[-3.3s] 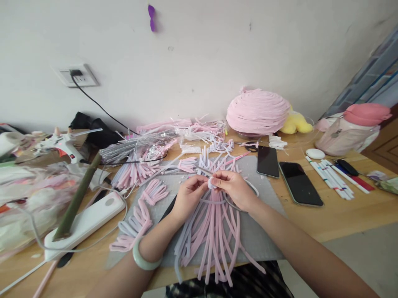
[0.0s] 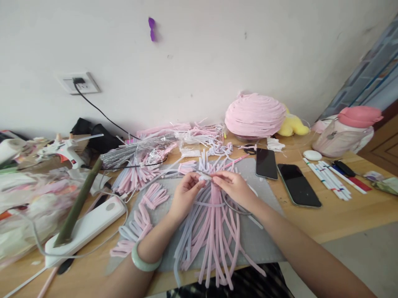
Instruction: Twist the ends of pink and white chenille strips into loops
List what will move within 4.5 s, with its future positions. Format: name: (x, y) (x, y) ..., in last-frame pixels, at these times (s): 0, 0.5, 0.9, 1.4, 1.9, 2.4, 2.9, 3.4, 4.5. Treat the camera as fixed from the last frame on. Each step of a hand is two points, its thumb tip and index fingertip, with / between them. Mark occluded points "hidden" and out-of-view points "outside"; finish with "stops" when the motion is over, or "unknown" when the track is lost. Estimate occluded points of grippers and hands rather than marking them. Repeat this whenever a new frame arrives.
small coiled white chenille strip: (205, 177) (199, 185) (190, 175) (194, 177) (197, 181) (202, 185) (212, 193) stops
silver scissors with gray handles: (239, 194) (227, 190) (245, 181) (233, 202) (231, 202) (225, 185) (233, 188) stops
left hand: (206, 182)/(202, 182) (200, 186)/(199, 182) (190, 177)/(187, 174) (197, 179)/(194, 176) (200, 181)/(197, 179) (206, 189)/(201, 182) (214, 193)/(212, 193) stops
right hand: (216, 181)/(213, 183) (235, 194)/(240, 194) (247, 182)/(245, 206) (239, 215)/(233, 221) (228, 207)/(240, 222) (231, 184)/(230, 180) (222, 195)/(220, 194) (217, 198)/(219, 199) (215, 199)/(221, 207)

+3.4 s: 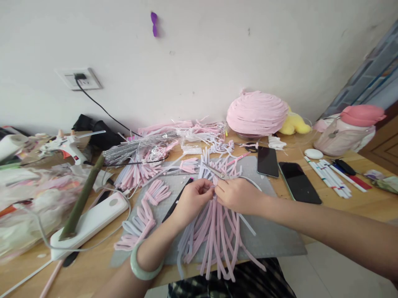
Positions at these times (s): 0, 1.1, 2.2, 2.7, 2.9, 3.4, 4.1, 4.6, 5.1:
small coiled white chenille strip: (214, 192) (213, 190) (211, 179) (210, 181) (211, 182) (212, 182) (226, 157) (240, 150) hidden
long white chenille strip: (211, 201) (211, 201) (211, 201) (211, 201) (211, 201) (211, 201) (211, 201) (211, 201) (211, 190)
left hand: (215, 190)/(216, 191) (215, 187)/(213, 190) (215, 182)/(212, 181) (212, 179)/(208, 180) (214, 181)/(209, 181) (212, 181)/(208, 182) (204, 174)/(204, 174) (209, 189)/(207, 186) (202, 189)/(206, 192)
right hand: (219, 194)/(221, 195) (217, 194)/(223, 203) (215, 182)/(214, 182) (214, 180)/(213, 184) (212, 179)/(214, 188) (212, 177)/(215, 187) (225, 157)/(225, 163) (238, 148)/(240, 150) (217, 172)/(216, 172)

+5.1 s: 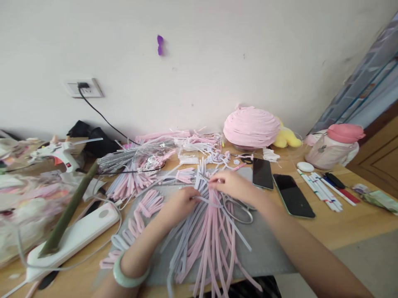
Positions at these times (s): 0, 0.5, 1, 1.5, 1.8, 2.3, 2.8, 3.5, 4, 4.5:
long white chenille strip: (208, 203) (227, 157) (230, 106) (215, 176) (214, 174) (225, 168) (207, 167) (205, 165) (231, 219) (222, 190)
thin white winding stick: hidden hidden hidden hidden hidden (154, 178) (189, 180) (188, 181) (205, 212) (193, 186)
left hand: (198, 201)/(202, 204) (188, 185)/(188, 188) (180, 189)/(179, 186) unknown
right hand: (213, 183)/(213, 183) (226, 163)/(225, 170) (232, 122)/(229, 121) (212, 177)/(209, 177) (214, 172)/(214, 176) (224, 163)/(224, 167) (200, 189)/(197, 192) (200, 192)/(198, 197) (210, 205)/(215, 210) (201, 198)/(206, 211)

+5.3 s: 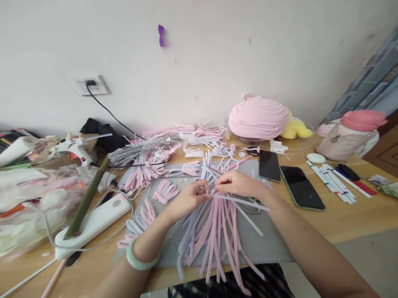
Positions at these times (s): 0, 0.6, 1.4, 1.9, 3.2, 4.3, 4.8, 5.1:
long white chenille strip: (233, 199) (233, 200) (234, 213) (207, 179) (229, 207) (222, 170) (242, 181) (212, 175)
thin white winding stick: (208, 195) (208, 197) (212, 205) (191, 169) (210, 200) (199, 178) stops
left hand: (213, 196)/(207, 195) (212, 196)/(210, 197) (216, 204)/(215, 207) (198, 174)/(198, 174) (215, 200)/(215, 203) (208, 190)/(203, 179) (177, 175)/(171, 169) (214, 189)/(211, 170)
right hand: (216, 189)/(220, 197) (213, 192)/(215, 195) (214, 188)/(220, 191) (216, 196)/(213, 205) (216, 179)/(220, 184) (227, 168)/(226, 167) (238, 154)/(240, 156) (218, 172)/(218, 173)

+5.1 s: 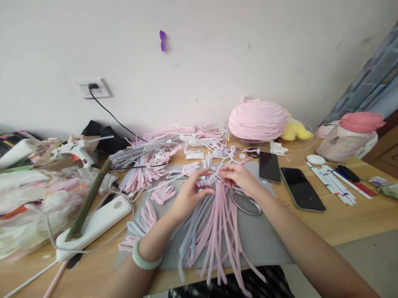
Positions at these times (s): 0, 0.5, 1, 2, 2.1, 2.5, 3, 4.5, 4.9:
long white chenille strip: (212, 177) (215, 178) (212, 177) (206, 179) (206, 178) (205, 180) (206, 180) (208, 181) (215, 186)
left hand: (214, 190)/(211, 172) (210, 183)/(204, 178) (206, 182)/(202, 178) (206, 184)/(204, 179) (206, 184)/(204, 179) (207, 183)/(204, 179) (207, 184)/(204, 179) (206, 183)/(206, 183) (208, 187)/(205, 184)
right hand: (218, 174)/(218, 174) (225, 175)/(220, 172) (227, 174)/(221, 174) (223, 178)/(210, 175) (223, 178)/(210, 175) (213, 183)/(210, 185) (213, 181)/(211, 182) (212, 181)/(209, 183) (208, 191)/(204, 185)

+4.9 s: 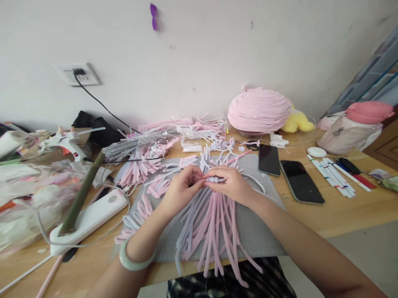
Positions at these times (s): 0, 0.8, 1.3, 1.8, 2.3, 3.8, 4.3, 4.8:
long white chenille strip: (213, 180) (208, 177) (204, 180) (206, 178) (205, 178) (206, 179) (203, 187) (206, 178)
left hand: (205, 180)/(203, 177) (186, 175)/(180, 176) (203, 183)/(203, 182) (200, 183)/(203, 183) (203, 179)/(203, 180) (201, 185)/(207, 184) (206, 180)/(205, 188) (204, 180)/(206, 180)
right hand: (206, 184)/(201, 179) (210, 180)/(209, 181) (205, 180)/(206, 182) (208, 180)/(210, 181) (207, 179)/(207, 178) (205, 177)/(207, 179) (205, 183)/(204, 183) (206, 176)/(207, 179)

